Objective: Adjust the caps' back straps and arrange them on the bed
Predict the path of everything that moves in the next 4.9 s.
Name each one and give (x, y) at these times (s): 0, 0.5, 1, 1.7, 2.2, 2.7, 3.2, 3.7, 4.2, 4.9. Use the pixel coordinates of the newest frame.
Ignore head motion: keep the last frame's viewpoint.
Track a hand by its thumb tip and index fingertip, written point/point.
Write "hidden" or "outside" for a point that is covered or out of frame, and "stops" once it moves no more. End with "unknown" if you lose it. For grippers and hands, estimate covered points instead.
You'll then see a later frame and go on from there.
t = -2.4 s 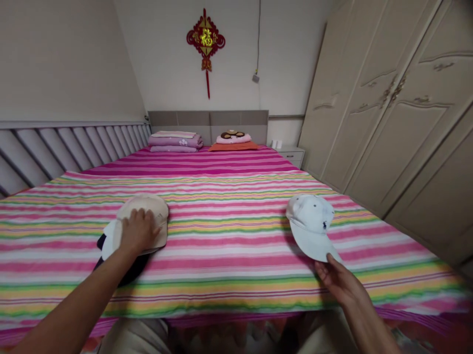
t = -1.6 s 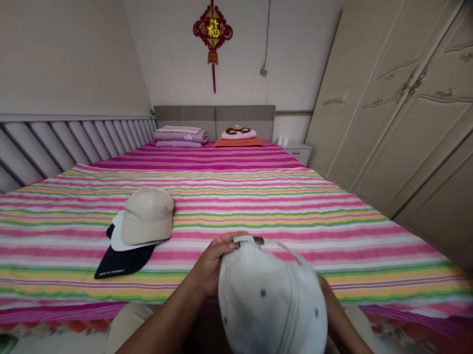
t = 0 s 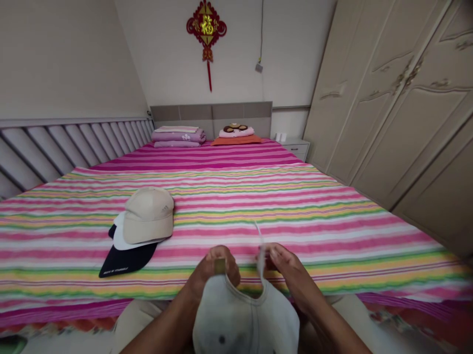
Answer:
white cap with dark polo logo: (245, 317) (173, 246) (144, 218) (140, 226) (140, 226) (140, 226) (140, 226) (140, 226) (140, 226) (149, 218)
right hand: (270, 251)/(262, 254) (266, 281)/(263, 287) (256, 302)/(257, 309) (256, 270)/(261, 280) (255, 269)/(260, 279) (233, 291)/(244, 289) (256, 220)/(245, 245) (257, 214)/(246, 241) (221, 264)/(222, 269) (229, 277)/(225, 292)

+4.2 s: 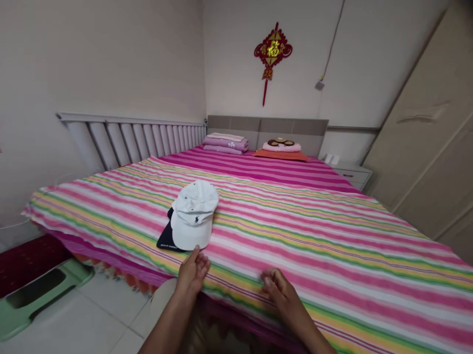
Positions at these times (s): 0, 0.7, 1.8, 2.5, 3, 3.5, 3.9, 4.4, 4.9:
white cap with dark polo logo: (194, 213) (205, 209) (282, 295) (280, 304) (285, 313) (291, 339) (288, 348) (274, 344) (284, 349)
left hand: (201, 245)/(201, 252) (207, 246)/(202, 236) (237, 259)/(249, 264) unknown
right hand: (266, 276)/(262, 281) (269, 292)/(260, 305) (341, 287)/(319, 283) (335, 281)/(305, 279) (341, 313)/(317, 292) (348, 336)/(320, 310) (346, 332)/(333, 328) (338, 320)/(318, 302) (333, 296)/(325, 300)

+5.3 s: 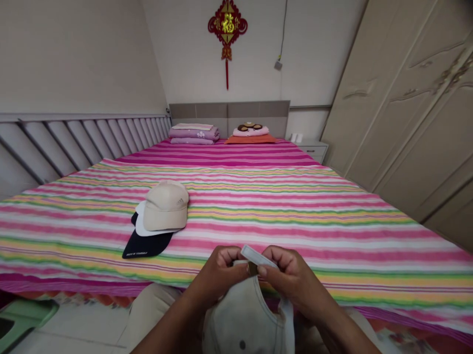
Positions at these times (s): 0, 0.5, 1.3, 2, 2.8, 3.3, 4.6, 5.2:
white cap with dark polo logo: (245, 319) (246, 321) (239, 328) (240, 332) (241, 333) (242, 332) (241, 331) (240, 335)
left hand: (259, 269)/(254, 269) (253, 271)/(249, 260) (239, 258)/(243, 252) (246, 275)/(244, 261) (248, 282)/(250, 263) (248, 281)/(251, 263) (245, 276)/(246, 266) (229, 258)/(248, 260)
right hand: (258, 266)/(267, 272) (257, 253)/(265, 268) (263, 253)/(269, 279) (258, 266)/(264, 281) (257, 272)/(265, 288) (254, 269)/(259, 287) (254, 270)/(258, 284) (252, 266)/(257, 277)

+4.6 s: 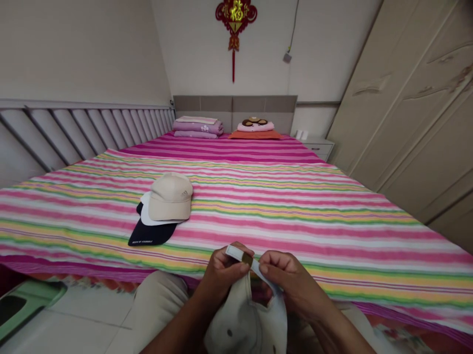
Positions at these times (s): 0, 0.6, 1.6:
left hand: (250, 266)/(251, 257) (235, 248)/(252, 251) (242, 259)/(241, 262)
right hand: (259, 261)/(261, 274) (256, 257)/(261, 268) (262, 253)/(259, 263)

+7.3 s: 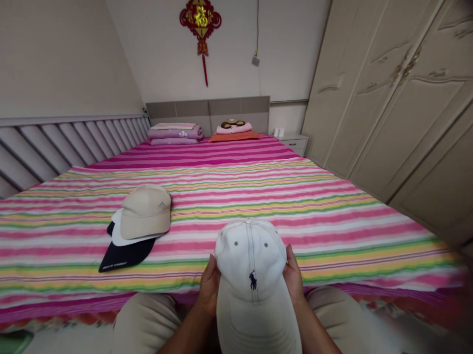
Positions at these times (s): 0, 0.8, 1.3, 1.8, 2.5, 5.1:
white cap with dark polo logo: (254, 281) (269, 274) (277, 272) (282, 267) (291, 239) (326, 210)
left hand: (218, 253)/(235, 252) (235, 239)/(251, 237) (241, 253)/(255, 248) (258, 276)/(262, 257) (277, 242)/(276, 215) (142, 245)/(143, 242)
right hand: (283, 242)/(265, 240) (297, 242)/(284, 238) (305, 244)/(294, 239) (319, 241)/(295, 234) (333, 270)/(325, 258) unknown

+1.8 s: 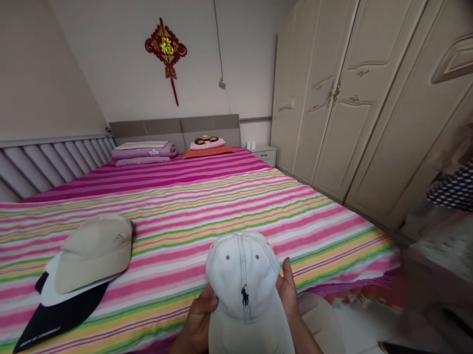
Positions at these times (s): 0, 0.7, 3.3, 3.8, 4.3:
white cap with dark polo logo: (246, 290) (255, 256) (289, 219) stops
beige baseball cap: (96, 251) (96, 251) (96, 251) (93, 249) (167, 237)
left hand: (221, 307)/(225, 283) (241, 262)/(241, 232) (87, 297)/(88, 293) (90, 269)/(89, 269) (150, 293)/(149, 284)
right hand: (281, 253)/(259, 249) (294, 281)/(287, 270) unknown

